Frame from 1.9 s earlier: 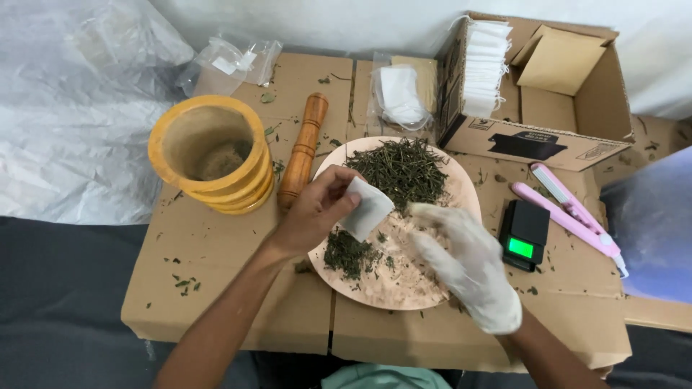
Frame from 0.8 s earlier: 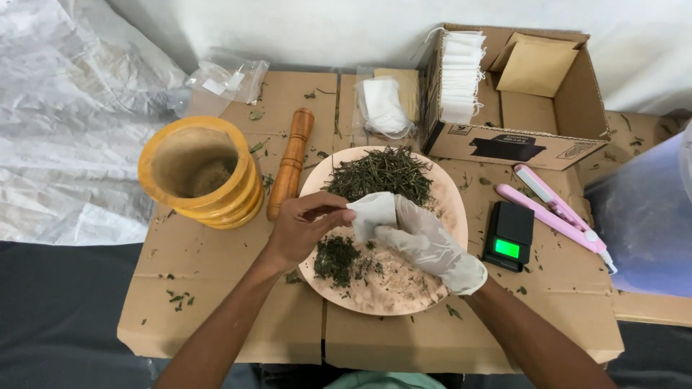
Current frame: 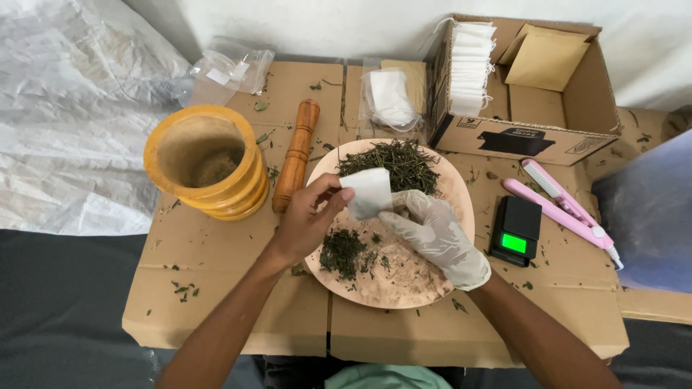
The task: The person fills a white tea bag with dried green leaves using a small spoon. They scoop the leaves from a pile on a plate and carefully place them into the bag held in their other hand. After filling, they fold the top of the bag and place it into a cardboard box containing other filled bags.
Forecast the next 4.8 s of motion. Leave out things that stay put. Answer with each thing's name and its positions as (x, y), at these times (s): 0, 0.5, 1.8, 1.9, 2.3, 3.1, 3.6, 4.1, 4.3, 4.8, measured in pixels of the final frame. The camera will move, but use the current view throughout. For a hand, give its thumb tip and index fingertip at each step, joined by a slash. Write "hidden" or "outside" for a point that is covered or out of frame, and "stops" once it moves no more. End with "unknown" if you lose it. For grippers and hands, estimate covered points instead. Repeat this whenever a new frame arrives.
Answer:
white drawstring tea bag: (368, 192) (365, 201) (344, 197) (343, 195) (333, 185) (346, 196) (347, 195) (349, 200) (356, 203) (361, 210)
clear plastic spoon: hidden hidden (412, 230) (406, 228) (395, 226) (392, 222) (383, 223) (422, 196) (440, 187) (432, 188)
left hand: (347, 193)/(346, 201) (382, 232)/(372, 181) (365, 214)/(357, 173) (363, 213)/(356, 173) (355, 201)/(341, 159) (361, 210)/(352, 171) (364, 213)/(351, 167) (363, 217)/(355, 174) (367, 220)/(362, 181) (372, 224)/(370, 189)
right hand: (372, 219)/(376, 204) (370, 236)/(375, 226) (402, 264)/(399, 243) (398, 257)/(394, 239) (411, 251)/(392, 240) (407, 211)/(393, 216) (393, 211)/(382, 213) (437, 185)/(421, 188) (455, 172)/(439, 172) (440, 182)/(426, 179)

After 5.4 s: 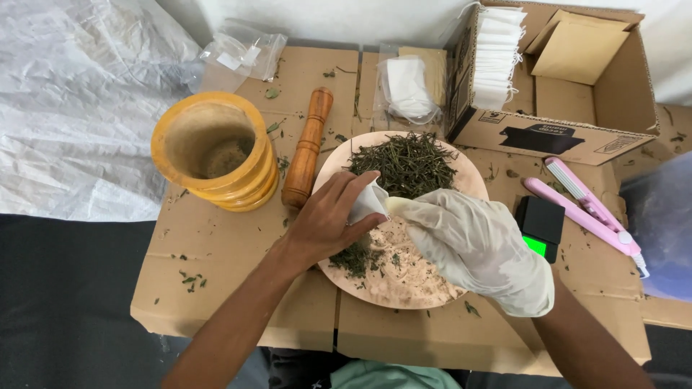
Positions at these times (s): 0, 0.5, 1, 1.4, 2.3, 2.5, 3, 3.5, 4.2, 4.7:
white drawstring tea bag: (368, 202) (363, 193) (363, 194) (362, 193) (362, 193) (361, 191) (369, 198) (365, 198) (355, 190) (358, 190)
clear plastic spoon: (396, 207) (464, 173) (396, 200) (394, 205) (399, 205) (426, 194) (453, 168) (405, 194) (439, 194) (448, 184)
left hand: (386, 217)/(381, 172) (373, 207)/(365, 171) (375, 205)/(368, 168) (375, 206)/(367, 171) (375, 206)/(366, 171) (372, 205)/(364, 171) (378, 216)/(371, 176) (377, 208)/(372, 172) (367, 202)/(354, 169) (369, 203)/(358, 171)
right hand: (411, 226)/(400, 213) (485, 164)/(465, 170) (409, 194)/(407, 194) (403, 201)/(395, 198) (412, 193)/(401, 202) (440, 179)/(426, 186) (473, 164)/(454, 156) (423, 199)/(404, 187) (447, 191)/(438, 187) (453, 185)/(448, 175)

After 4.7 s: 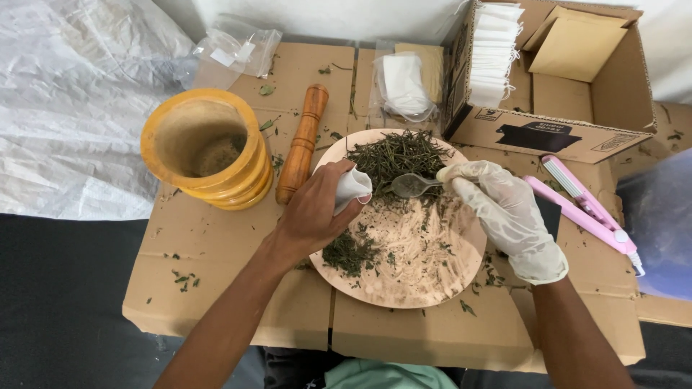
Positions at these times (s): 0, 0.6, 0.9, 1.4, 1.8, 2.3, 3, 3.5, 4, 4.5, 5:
white drawstring tea bag: (353, 188) (353, 187) (353, 184) (352, 184) (352, 184) (353, 184) (354, 184) (353, 184) (351, 190) (358, 198) (359, 201)
clear plastic spoon: (443, 182) (409, 210) (431, 215) (393, 241) (393, 246) (411, 219) (401, 222) (398, 224) (457, 177) (426, 174) (374, 190)
left hand: (364, 201)/(353, 169) (364, 197)/(356, 166) (363, 197)/(355, 165) (362, 197)/(354, 165) (363, 196)/(354, 164) (362, 197)/(354, 164) (364, 198)/(355, 165) (363, 195)/(356, 164) (360, 199)/(356, 169) (368, 210)/(364, 176) (371, 214)/(370, 177)
right hand: (448, 183)/(443, 172) (416, 212)/(404, 203) (439, 203)/(432, 209) (402, 227)/(393, 232) (410, 236)/(398, 232) (411, 206)/(404, 217) (403, 203)/(395, 211) (408, 199)/(396, 205) (480, 164)/(459, 164) (436, 170)/(418, 167) (385, 191)/(370, 182)

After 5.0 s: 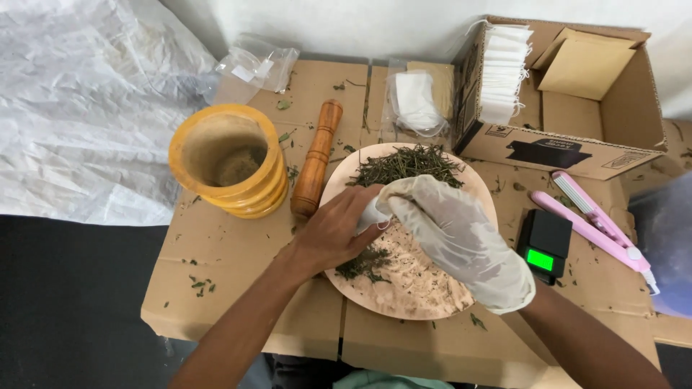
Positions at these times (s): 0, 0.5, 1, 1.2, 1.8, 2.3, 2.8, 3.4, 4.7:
white drawstring tea bag: (372, 213) (369, 202) (364, 197) (364, 198) (362, 195) (368, 204) (364, 198) (366, 206) (395, 207)
clear plastic spoon: (387, 202) (439, 195) (400, 216) (398, 221) (409, 221) (459, 181) (459, 190) (436, 285) (436, 285)
left hand: (383, 226)/(383, 189) (374, 215)/(377, 178) (374, 208)/(370, 173) (373, 207)/(371, 173) (375, 208)/(369, 172) (378, 213)/(374, 178) (372, 208)/(368, 175) (387, 221)/(371, 178) (384, 220)/(383, 220)
right hand: (399, 203)/(384, 194) (475, 205)/(468, 197) (406, 209)/(401, 205) (405, 213)/(396, 215) (421, 209)/(409, 212) (481, 177)/(465, 171) (481, 190)/(466, 183) (445, 281)/(427, 236) (387, 242)/(391, 223)

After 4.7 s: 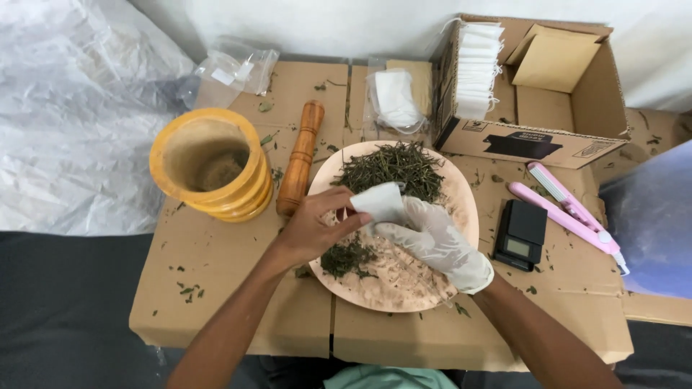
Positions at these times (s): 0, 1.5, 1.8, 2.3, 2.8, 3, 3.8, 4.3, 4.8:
white drawstring tea bag: (378, 204) (383, 206) (385, 200) (378, 201) (374, 201) (376, 197) (396, 196) (391, 201) (391, 208)
left hand: (368, 217)/(368, 218) (368, 214)/(359, 220) (371, 215)/(366, 220) (371, 217)/(360, 215) (369, 211)/(376, 206) (377, 221)/(371, 209) (375, 219)/(375, 213) (372, 215)/(372, 209) (375, 217)/(375, 216)
right hand: (372, 238)/(376, 220) (372, 228)/(375, 211) (362, 222)/(366, 210) (374, 235)/(379, 219) (373, 236)/(376, 221) (377, 232)/(381, 219) (381, 221)/(385, 206) (369, 228)/(375, 207) (375, 227)/(380, 208)

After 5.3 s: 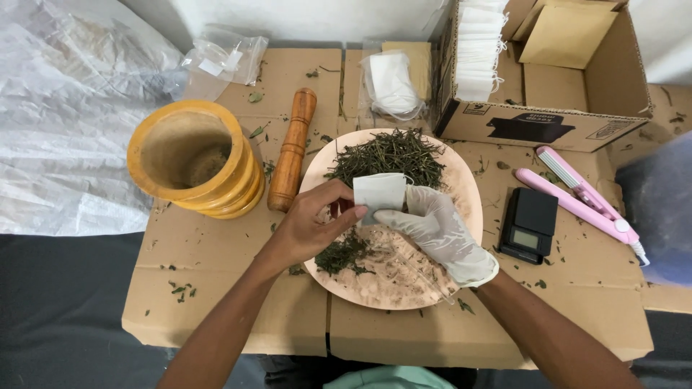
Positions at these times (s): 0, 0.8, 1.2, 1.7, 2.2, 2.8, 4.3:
white drawstring tea bag: (379, 196) (378, 203) (376, 205) (370, 226) (367, 230) (378, 203) (370, 203)
left hand: (364, 208)/(362, 210) (365, 214)/(359, 226) (363, 216)/(356, 227) (356, 199)/(359, 206) (359, 204)/(363, 203) (343, 184)/(350, 180) (356, 211)/(355, 200)
right hand: (349, 222)/(356, 199) (354, 231)/(361, 209) (355, 221)/(357, 207) (363, 235)/(362, 231) (355, 246)/(356, 238) (365, 215)/(367, 209) (474, 219)/(477, 191)

